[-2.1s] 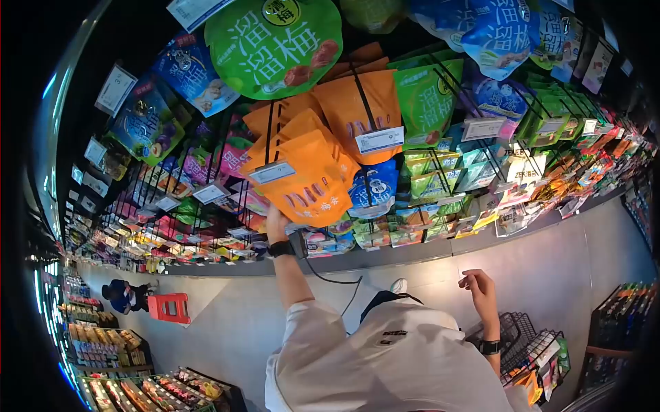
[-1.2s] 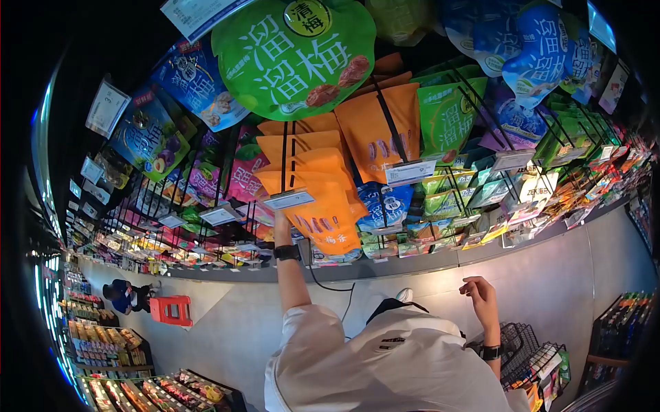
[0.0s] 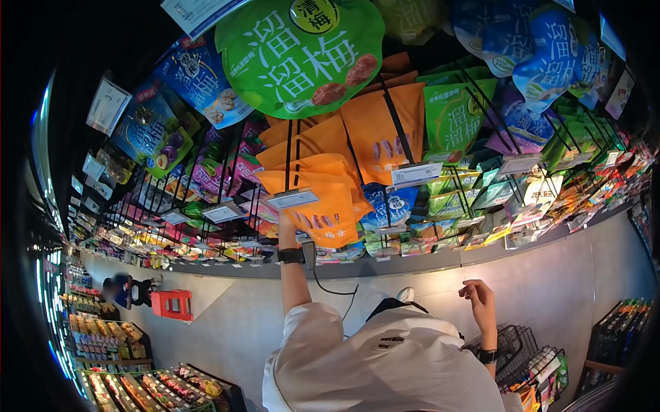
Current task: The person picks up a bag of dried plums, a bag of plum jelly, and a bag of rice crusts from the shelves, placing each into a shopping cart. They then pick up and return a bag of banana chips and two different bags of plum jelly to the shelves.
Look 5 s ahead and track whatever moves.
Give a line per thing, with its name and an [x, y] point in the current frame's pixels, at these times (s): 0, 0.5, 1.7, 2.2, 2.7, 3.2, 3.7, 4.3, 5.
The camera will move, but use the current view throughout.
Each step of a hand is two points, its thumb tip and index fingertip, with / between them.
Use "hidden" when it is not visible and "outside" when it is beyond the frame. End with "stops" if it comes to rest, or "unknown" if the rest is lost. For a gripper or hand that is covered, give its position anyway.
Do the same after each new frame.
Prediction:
left hand: [287, 208]/[293, 202] [282, 213]/[289, 206] [294, 193]/[275, 185] [302, 206]/[275, 202] [361, 211]/[334, 204] [454, 234]/[442, 221] [602, 297]/[609, 289] [626, 293]/[629, 295] [631, 289]/[635, 290]
right hand: [470, 285]/[464, 285] [473, 287]/[467, 287] [470, 289]/[464, 290] [474, 292]/[468, 292] [502, 310]/[496, 307] [558, 365]/[557, 362] [527, 386]/[523, 389] [536, 384]/[537, 382] [532, 384]/[530, 380]

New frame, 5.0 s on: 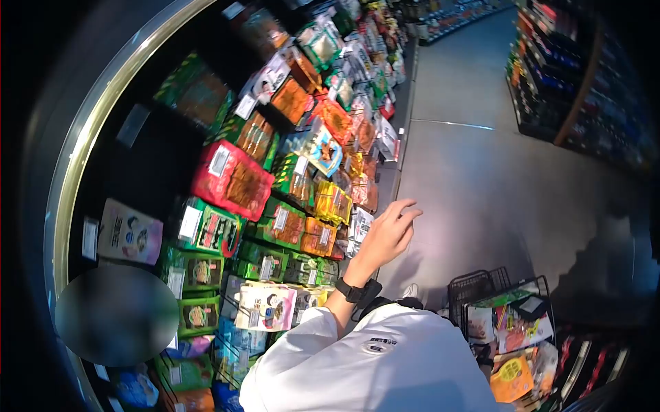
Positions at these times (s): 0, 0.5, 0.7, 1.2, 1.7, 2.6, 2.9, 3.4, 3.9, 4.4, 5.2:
bright blue bag of plums: hidden hidden hidden [493, 342] [489, 350] [477, 369] [420, 381] outside outside outside outside
left hand: [409, 226]/[418, 212] [406, 230]/[418, 213] [404, 222]/[417, 212] [397, 228]/[409, 221] [399, 234]/[409, 229] [440, 398]/[468, 361] [409, 398]/[403, 377] outside outside outside outside
right hand: [496, 336]/[491, 333] [499, 335]/[494, 333] [491, 338]/[486, 337] [488, 351]/[483, 353] [483, 365]/[479, 366] [479, 379]/[479, 366] [450, 384]/[446, 372] outside/[296, 411] outside outside/[261, 411] [253, 411]/[252, 406]

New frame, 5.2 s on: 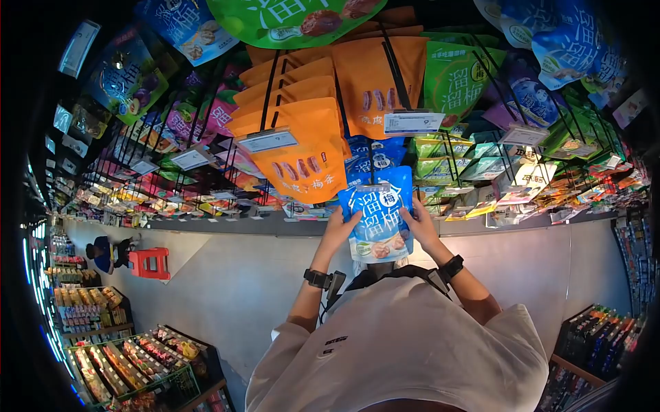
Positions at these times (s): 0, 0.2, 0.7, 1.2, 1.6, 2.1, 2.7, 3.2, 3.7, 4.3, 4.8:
bright blue bag of plums: [377, 218] [376, 214] [370, 182] [378, 173] [388, 182] [388, 182] hidden hidden hidden hidden hidden
green and white bag of plum jelly: hidden hidden hidden hidden hidden hidden hidden hidden hidden [515, 387] [543, 395]
left hand: [360, 212]/[357, 203] [358, 210]/[355, 201] [354, 185]/[345, 179] [352, 183]/[348, 184] [376, 215]/[368, 220] [510, 266]/[500, 259] [557, 299]/[552, 293] [563, 289]/[559, 283] [564, 304]/[561, 297] [547, 333]/[543, 327] [529, 338]/[525, 335]
right hand: [401, 209]/[401, 200] [400, 208]/[400, 198] [431, 224]/[429, 218] [467, 294]/[464, 290] [481, 317]/[477, 312] [510, 372]/[511, 368] [507, 374]/[503, 375] [516, 373]/[516, 372] [500, 378]/[500, 379] [510, 384]/[513, 383] [533, 397]/[536, 396]

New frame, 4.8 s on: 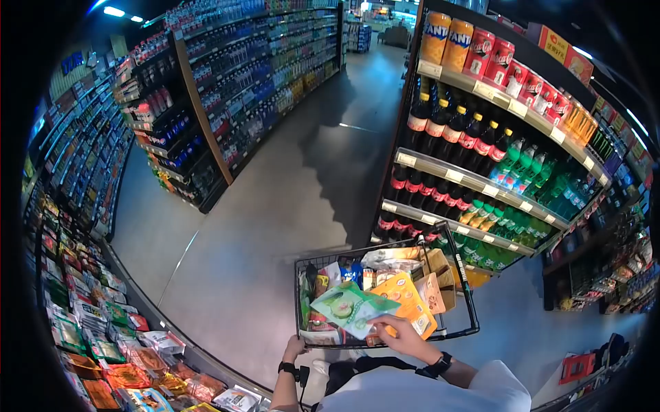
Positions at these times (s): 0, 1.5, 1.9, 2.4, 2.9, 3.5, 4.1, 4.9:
black wire shopping cart: [376, 294] [294, 287] [262, 284] [231, 271] [205, 262] [191, 259] [195, 254] [181, 252]
green and white bag of plum jelly: [353, 308] [203, 292] stops
yellow-orange bag of rice crusts: [406, 305] [406, 305] [406, 305] [406, 305] [406, 305] [406, 305] [406, 305] [155, 214]
left hand: [304, 336]/[307, 341] [232, 346]/[234, 344] [216, 342]/[215, 343] [208, 333]/[214, 334] [188, 312]/[192, 319] [168, 311]/[172, 318] [169, 301]/[173, 309] [139, 275]/[135, 282]
right hand: [381, 333]/[372, 327] [377, 295]/[386, 275] [329, 278]/[338, 271] [273, 220]/[280, 217] [231, 197]/[237, 195] [200, 199]/[208, 198] [167, 196]/[164, 191] [167, 212]/[164, 203]

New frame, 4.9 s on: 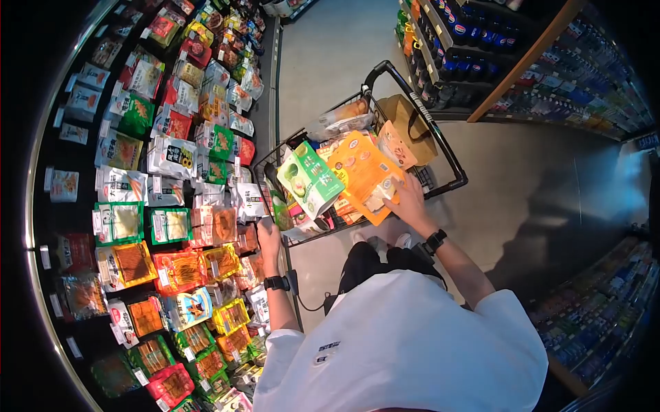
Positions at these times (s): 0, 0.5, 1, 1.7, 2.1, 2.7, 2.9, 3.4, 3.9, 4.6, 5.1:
black wire shopping cart: [356, 165] [329, 157] stops
green and white bag of plum jelly: [310, 180] [299, 171] [287, 168] [283, 169] [282, 163] [283, 168] [282, 167] [280, 169] [278, 170] [273, 167] [273, 167]
yellow-orange bag of rice crusts: [365, 177] [317, 176] [315, 169] [299, 164] [296, 160] [300, 164] [299, 164] [296, 165] [296, 165] [302, 160] [302, 160]
white bag of banana chips: hidden [335, 145] [335, 147] [306, 143] [298, 148] [299, 143] [298, 144] [295, 148] [292, 150] hidden hidden
dark blue illustrated bag of rice crusts: hidden hidden hidden hidden hidden hidden hidden [309, 115] [287, 106] [318, 115] [323, 219]
left hand: [275, 223]/[263, 218] [302, 174]/[288, 170] [313, 182]/[288, 164] [307, 189]/[275, 163] [300, 196]/[271, 167] [302, 192]/[273, 165] [302, 193]/[273, 166] [301, 192]/[270, 169] [301, 194]/[270, 170] [291, 169]/[283, 167] [298, 256]/[296, 258]
right hand: [386, 201]/[394, 177] [339, 196]/[327, 184] [338, 152]/[341, 144] [310, 131]/[309, 124] [330, 125]/[337, 122] [331, 120]/[336, 123] [320, 114]/[321, 117] [307, 116]/[311, 118] [289, 112]/[299, 111] [362, 95]/[363, 101] [370, 184]/[365, 188]

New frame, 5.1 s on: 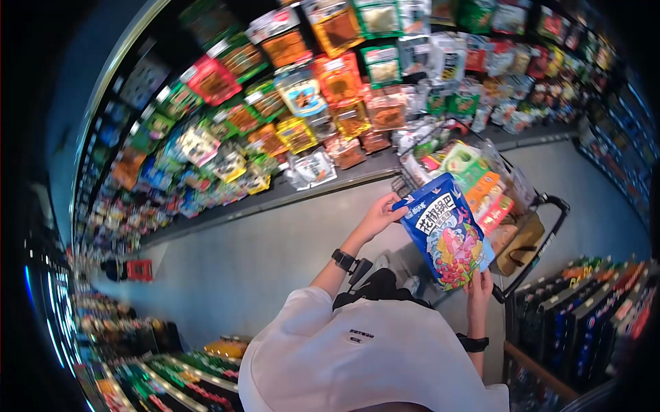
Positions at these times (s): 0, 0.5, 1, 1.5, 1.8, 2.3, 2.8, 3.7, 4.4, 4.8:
dark blue illustrated bag of rice crusts: [443, 231] [241, 249] [186, 267] [165, 226] [158, 225] [139, 238] [137, 243] [121, 218] [113, 217] [111, 200]
left hand: [406, 210]/[403, 208] [237, 258]/[237, 257] [180, 268]/[182, 267] [157, 231]/[158, 231] [150, 227]/[151, 227] [133, 241]/[135, 241] [134, 252]/[134, 251] [119, 223]/[119, 222] [108, 220]/[109, 219] [111, 206]/[111, 199]
right hand: [477, 269]/[472, 265] [322, 240]/[323, 243] [212, 244]/[212, 237] [173, 216]/[171, 215] [165, 210]/[166, 209] [142, 225]/[143, 224] [135, 236]/[137, 236] [121, 214]/[122, 213] [117, 220]/[118, 213] [112, 203]/[113, 197]

